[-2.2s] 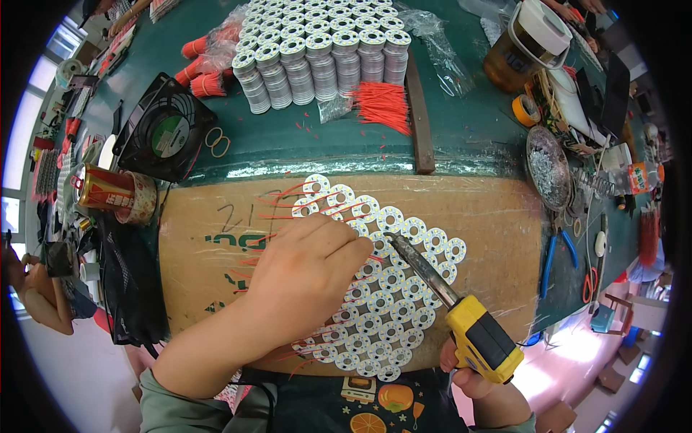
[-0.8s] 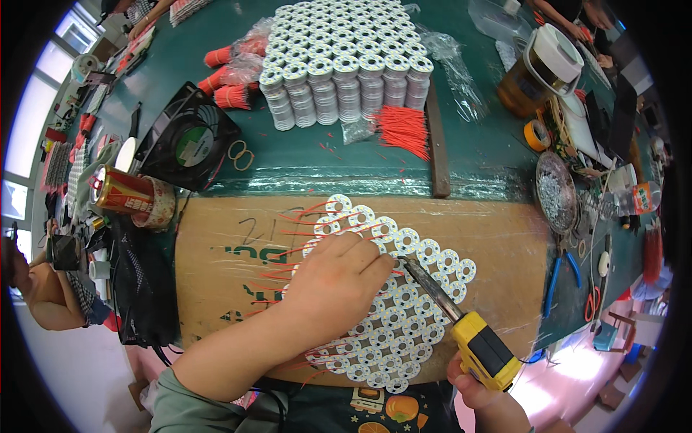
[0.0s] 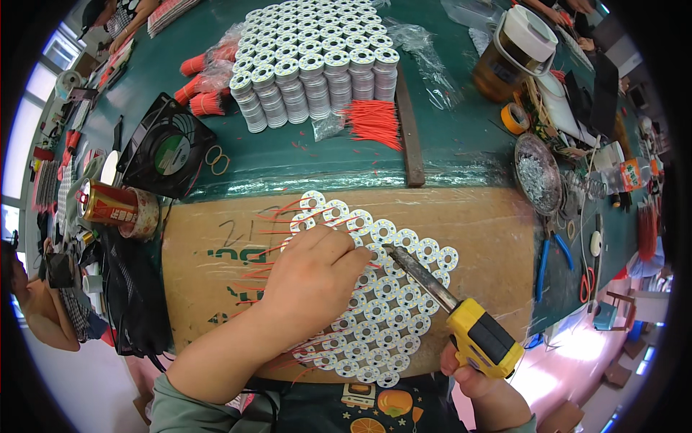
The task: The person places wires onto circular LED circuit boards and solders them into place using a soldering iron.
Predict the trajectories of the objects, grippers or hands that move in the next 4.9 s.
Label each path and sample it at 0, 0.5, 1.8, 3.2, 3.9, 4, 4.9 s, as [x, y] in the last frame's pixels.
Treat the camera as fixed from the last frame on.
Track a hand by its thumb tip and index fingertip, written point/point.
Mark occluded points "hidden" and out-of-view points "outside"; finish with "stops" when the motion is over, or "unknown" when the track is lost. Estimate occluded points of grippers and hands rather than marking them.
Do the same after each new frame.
yellow soldering gun: [471, 325] [473, 329] [464, 338] [466, 334] [464, 324] [464, 325] [461, 296]
short red wire: [374, 265] [375, 267] [374, 266] [375, 266] [372, 267] [372, 267] [376, 226]
left hand: [350, 270]/[366, 255] [355, 274]/[362, 263] [351, 278]/[369, 269] [352, 277]/[370, 268] [354, 275]/[365, 267] [354, 274]/[364, 267] [365, 237]/[369, 230]
right hand: [448, 377]/[447, 350] [447, 382]/[449, 362] [437, 385]/[449, 377] [436, 382]/[443, 370] [445, 380]/[444, 334] [445, 380]/[444, 334] [441, 349]/[443, 316]

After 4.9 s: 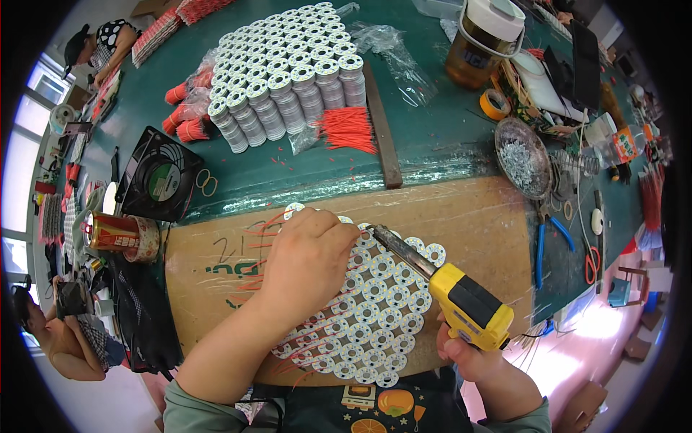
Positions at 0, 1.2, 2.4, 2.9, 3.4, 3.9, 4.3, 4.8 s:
yellow soldering gun: [455, 291] [420, 291] [457, 307] [456, 304] [456, 303] [457, 303] [458, 301] [496, 294]
right hand: [438, 346]/[440, 312] [415, 342]/[421, 308] [435, 359]/[444, 343] [440, 358]/[441, 322] [439, 356]/[441, 324] [436, 355]/[442, 336] [441, 354]/[442, 317] [470, 347]/[468, 299]

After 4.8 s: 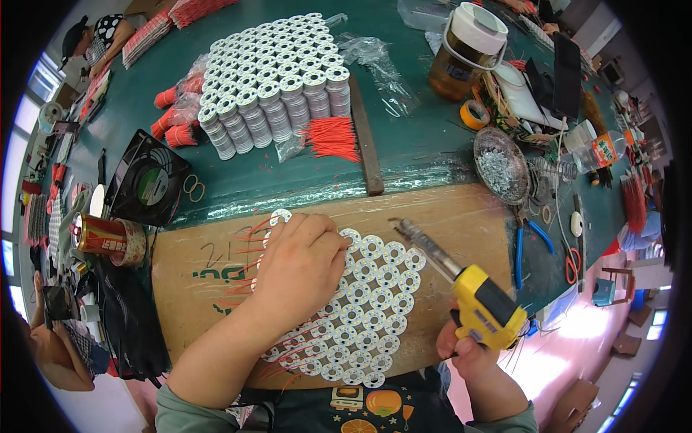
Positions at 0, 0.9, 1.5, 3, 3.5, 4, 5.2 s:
yellow soldering gun: [478, 294] [442, 298] [450, 299] [510, 252] [511, 251] [511, 250] [454, 313]
short red wire: [349, 242] [350, 244] [350, 243] [324, 252] [324, 252] [324, 252] hidden
small bunch of red wires: hidden hidden hidden [333, 138] [316, 171] hidden [366, 249]
left hand: [339, 253]/[339, 246] [339, 253]/[339, 246] [340, 252]/[340, 245] [324, 151]/[323, 146] [303, 172]/[303, 167] [275, 177]/[269, 170] [350, 257]/[362, 247]
right hand: [454, 346]/[450, 301] [430, 352]/[430, 307] [435, 351]/[435, 305] [492, 295]/[489, 255] [492, 294]/[489, 255] [492, 293]/[490, 255] [431, 364]/[437, 346]

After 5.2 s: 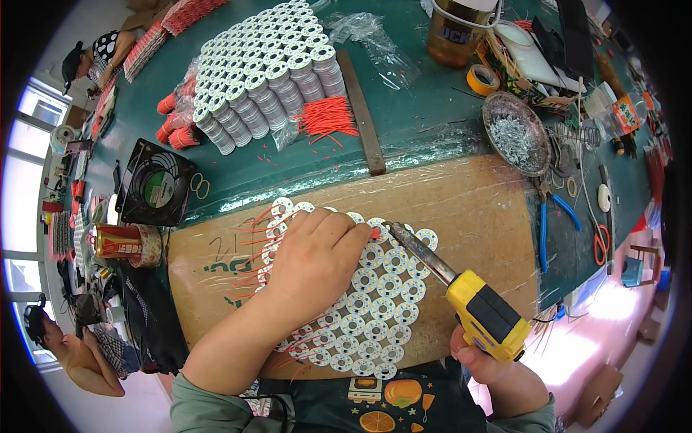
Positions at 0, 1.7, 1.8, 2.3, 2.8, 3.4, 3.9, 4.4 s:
yellow soldering gun: [472, 300] [466, 291] [466, 290] [480, 302] [472, 302] [471, 300] [473, 299] [491, 303]
small bunch of red wires: [373, 233] hidden hidden [381, 240] [380, 242] [381, 242] [381, 242] [379, 248]
right hand: [446, 356]/[455, 335] [444, 347]/[453, 323] [446, 346]/[454, 327] [453, 356]/[458, 340] [451, 356]/[459, 332] [451, 353]/[457, 330] [450, 354]/[455, 327] [476, 365]/[462, 338]

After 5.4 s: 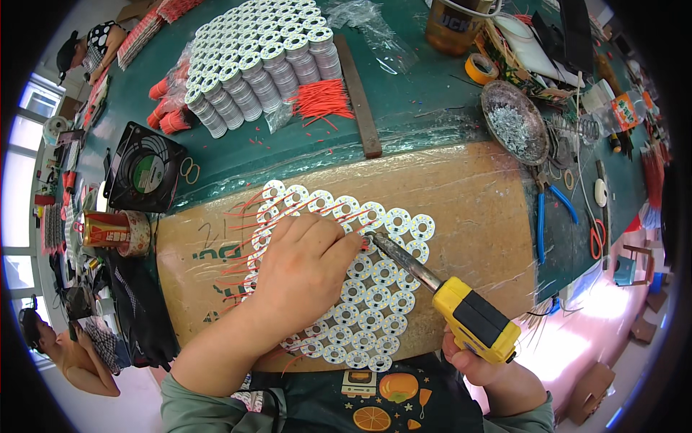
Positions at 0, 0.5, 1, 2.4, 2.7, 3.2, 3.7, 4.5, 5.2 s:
yellow soldering gun: [460, 304] [460, 304] [459, 304] [468, 315] [467, 314] [467, 314] [478, 315] [465, 326] [465, 326]
small bunch of red wires: [364, 241] [365, 242] [365, 241] [370, 256] [370, 256] [370, 255] [372, 256] [358, 269] [359, 269]
left hand: [340, 255]/[357, 241] [340, 253]/[356, 242] [343, 256]/[355, 240] [344, 262]/[363, 249] [345, 261]/[365, 249] [346, 261]/[365, 249] [346, 262]/[364, 250] [339, 276]/[350, 266] [340, 274]/[350, 266]
right hand: [439, 360]/[450, 339] [438, 361]/[451, 347] [435, 362]/[447, 342] [444, 366]/[452, 347] [445, 365]/[455, 342] [442, 365]/[451, 349] [451, 367]/[456, 347] [439, 377]/[452, 367] [439, 376]/[454, 367]

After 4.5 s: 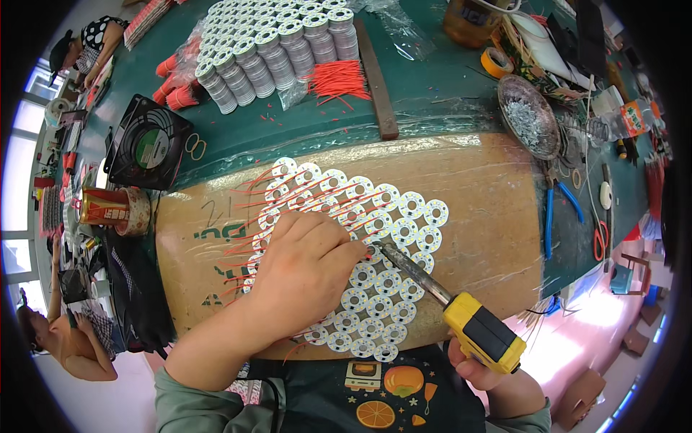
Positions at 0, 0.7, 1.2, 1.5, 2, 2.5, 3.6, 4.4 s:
yellow soldering gun: [470, 318] [470, 318] [469, 319] [469, 319] [477, 336] [473, 334] hidden [487, 336]
small bunch of red wires: [368, 254] [368, 254] [368, 253] [369, 254] [376, 267] [372, 263] hidden [371, 265]
left hand: [347, 260]/[360, 250] [348, 259]/[359, 251] [347, 258]/[359, 251] [348, 259]/[360, 251] [354, 272]/[366, 264] [356, 268]/[363, 262] unknown
right hand: [444, 370]/[456, 360] [443, 369]/[457, 360] [442, 368]/[451, 350] [446, 370]/[452, 349] [451, 380]/[458, 360] [444, 385]/[447, 343] unknown

